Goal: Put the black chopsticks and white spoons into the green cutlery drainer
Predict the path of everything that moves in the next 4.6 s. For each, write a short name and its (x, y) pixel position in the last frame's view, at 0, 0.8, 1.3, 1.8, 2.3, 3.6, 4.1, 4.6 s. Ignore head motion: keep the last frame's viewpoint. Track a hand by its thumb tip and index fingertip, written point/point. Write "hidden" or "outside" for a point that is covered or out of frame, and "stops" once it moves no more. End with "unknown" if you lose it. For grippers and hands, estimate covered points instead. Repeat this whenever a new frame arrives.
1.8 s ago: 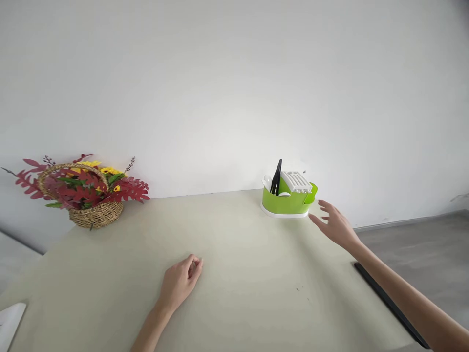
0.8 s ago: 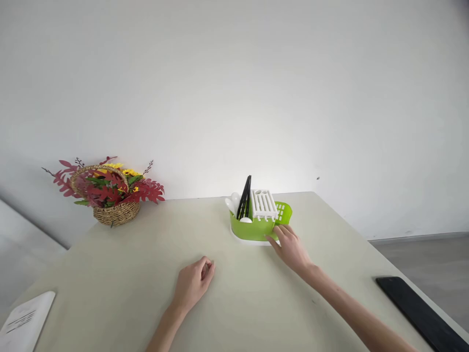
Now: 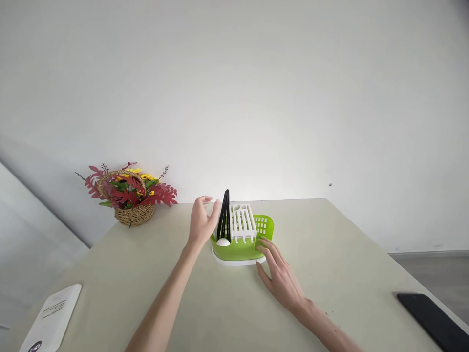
bunch of black chopsticks: (224, 217) (222, 211) (131, 259) (135, 290) (133, 298) stops
bunch of white spoons: (221, 238) (221, 238) (221, 238) (221, 238) (221, 238) (222, 220) (222, 222) (218, 218)
left hand: (219, 203)/(212, 201) (221, 179)/(224, 192) (144, 201)/(142, 217) (163, 248)/(163, 251) (171, 246)/(167, 236) (228, 218)/(228, 211) (226, 214)/(223, 216) (218, 198)/(215, 204)
right hand: (261, 262)/(255, 250) (288, 271)/(284, 261) (288, 274)/(285, 263) (288, 275)/(286, 265) (288, 274)/(286, 267) (289, 271)/(285, 268) stops

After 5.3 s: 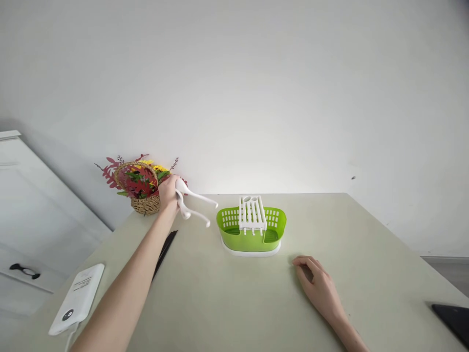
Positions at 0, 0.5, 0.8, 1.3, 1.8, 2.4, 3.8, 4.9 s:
green cutlery drainer: (251, 231) (251, 231) (251, 231) (251, 231) (251, 231) (251, 231) (196, 213) (194, 211)
bunch of white spoons: (192, 203) (170, 264) (169, 268) (173, 274) stops
left hand: (178, 177)/(177, 184) (190, 232)/(185, 238) (190, 237)/(186, 243) (194, 241)/(187, 247) (193, 243)/(190, 248) (241, 213)/(240, 202) (190, 204)/(189, 191) (236, 306)/(230, 326)
right hand: (300, 268)/(295, 266) (299, 269)/(295, 267) (299, 269)/(295, 268) (300, 269)/(295, 267) (300, 270)/(296, 268) (300, 270)/(295, 267) (299, 270)/(294, 268) (294, 308)/(289, 287)

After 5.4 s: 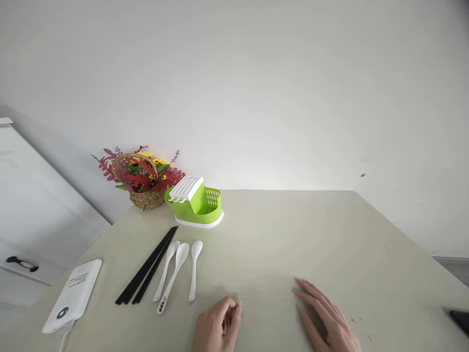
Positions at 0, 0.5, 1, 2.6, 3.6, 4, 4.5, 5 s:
bunch of black chopsticks: (148, 268) (148, 268) (148, 268) (150, 267) (198, 281) (243, 285) (246, 293) (242, 297)
left hand: (240, 308)/(235, 327) (240, 308)/(235, 326) (240, 308)/(235, 327) (147, 280)/(140, 266) (178, 316)/(186, 304) (217, 326)/(232, 306) (240, 314)/(234, 293) (187, 282)/(166, 268)

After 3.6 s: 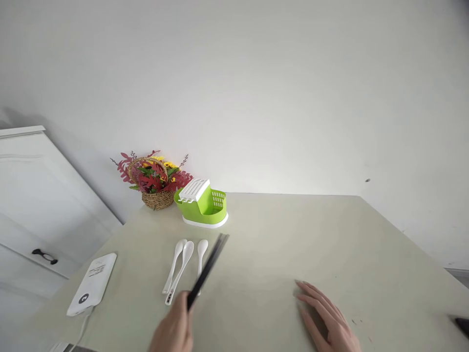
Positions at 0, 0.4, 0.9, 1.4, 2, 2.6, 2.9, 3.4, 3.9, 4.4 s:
bunch of black chopsticks: (204, 275) (246, 282) (249, 288) (246, 292) stops
bunch of white spoons: (183, 268) (183, 268) (183, 268) (183, 268) (183, 268) (187, 259) (185, 265) (222, 257) (310, 285) (314, 285)
left hand: (186, 306)/(192, 297) (221, 318)/(235, 301) (243, 308)/(237, 289) (194, 275)/(175, 262) (202, 270)/(185, 264) (186, 271)/(181, 263) (183, 263)/(185, 264) (216, 267)/(223, 251) (295, 300)/(302, 279) (299, 288)/(303, 280)
right hand: (303, 310)/(297, 297) (305, 309)/(297, 297) (305, 310)/(298, 297) (305, 310)/(298, 298) (305, 310)/(298, 298) (305, 310)/(298, 298) (305, 310)/(298, 298) (307, 308)/(300, 297) (336, 293)/(333, 270) (332, 297)/(320, 266)

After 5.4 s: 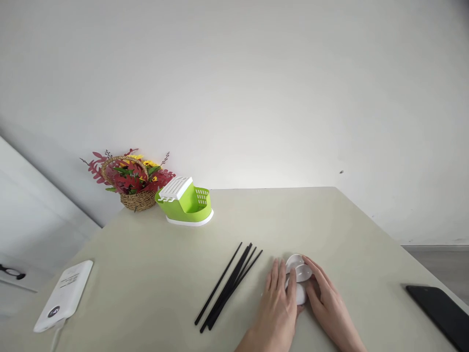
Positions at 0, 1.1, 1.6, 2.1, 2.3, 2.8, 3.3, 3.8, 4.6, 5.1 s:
green cutlery drainer: (186, 203) (195, 207) (247, 207) (261, 211) stops
bunch of white spoons: (296, 282) (283, 291) stops
left hand: (293, 305)/(298, 271) (192, 198)/(190, 188) (258, 208)/(254, 193) (270, 213)/(270, 197) (270, 213)/(270, 197) (260, 211)/(268, 198) (261, 216)/(267, 200) (205, 278)/(207, 276) (207, 286)/(208, 286) (208, 288)/(210, 287)
right hand: (310, 280)/(302, 260) (314, 281)/(313, 267) (315, 281)/(313, 266) (315, 280)/(312, 265) (315, 280)/(312, 265) (314, 280)/(312, 266) (315, 281)/(312, 267) (318, 288)/(320, 273) (321, 294)/(323, 281) (321, 296)/(324, 282)

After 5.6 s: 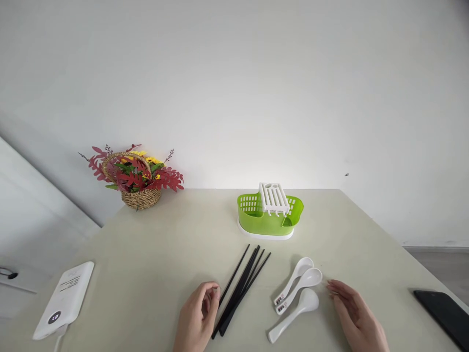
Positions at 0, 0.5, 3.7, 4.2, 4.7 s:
pair of black chopsticks: hidden hidden hidden (234, 231) (252, 187)
left hand: (220, 293)/(220, 295) (241, 307)/(239, 307) unknown

